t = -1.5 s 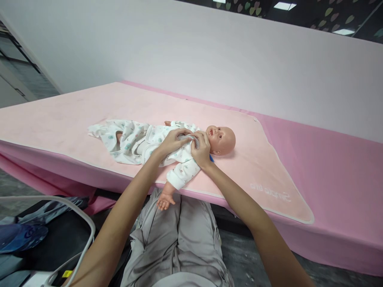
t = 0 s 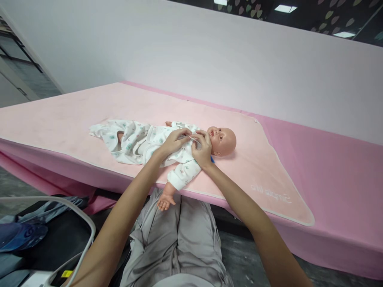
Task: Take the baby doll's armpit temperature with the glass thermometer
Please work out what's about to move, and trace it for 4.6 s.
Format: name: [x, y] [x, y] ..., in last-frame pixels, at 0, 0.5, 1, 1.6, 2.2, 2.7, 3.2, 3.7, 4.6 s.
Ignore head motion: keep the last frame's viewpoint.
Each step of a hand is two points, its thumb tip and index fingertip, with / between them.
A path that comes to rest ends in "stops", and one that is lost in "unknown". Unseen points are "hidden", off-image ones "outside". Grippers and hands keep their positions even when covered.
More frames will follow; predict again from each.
left hand: [192, 137]/[193, 138] [193, 138]/[194, 137] [177, 136]/[179, 138] [176, 135]/[179, 138] [182, 141]/[179, 140] [177, 142]/[178, 138] [178, 141]/[176, 137] [163, 143]/[166, 144] [164, 146]/[164, 144]

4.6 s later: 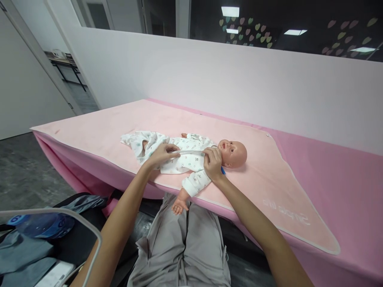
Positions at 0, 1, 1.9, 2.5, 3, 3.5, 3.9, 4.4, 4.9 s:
glass thermometer with blue end: [223, 171] [223, 171] [223, 171] [223, 171] [229, 180] [230, 155] [204, 139] hidden hidden
left hand: [180, 155]/[180, 153] [181, 149]/[181, 153] [181, 158]/[181, 152] [180, 152]/[181, 154] [180, 152]/[181, 151] [210, 153]/[211, 149] [200, 133]/[202, 135] [204, 137]/[203, 134] [198, 137]/[202, 128]
right hand: [208, 154]/[202, 154] [207, 155]/[201, 154] [208, 155]/[202, 154] [234, 153]/[227, 152] [238, 183]/[236, 185] [249, 154]/[248, 157] [209, 133]/[208, 134] [206, 138]/[206, 136] [203, 140]/[203, 140]

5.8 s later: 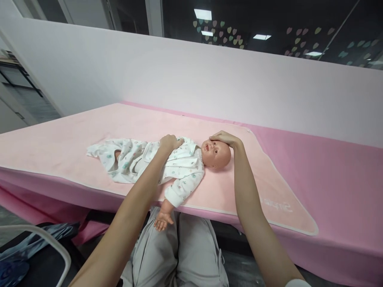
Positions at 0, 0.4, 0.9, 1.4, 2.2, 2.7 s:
right hand: [210, 139]/[215, 144] [206, 142]/[202, 140] unknown

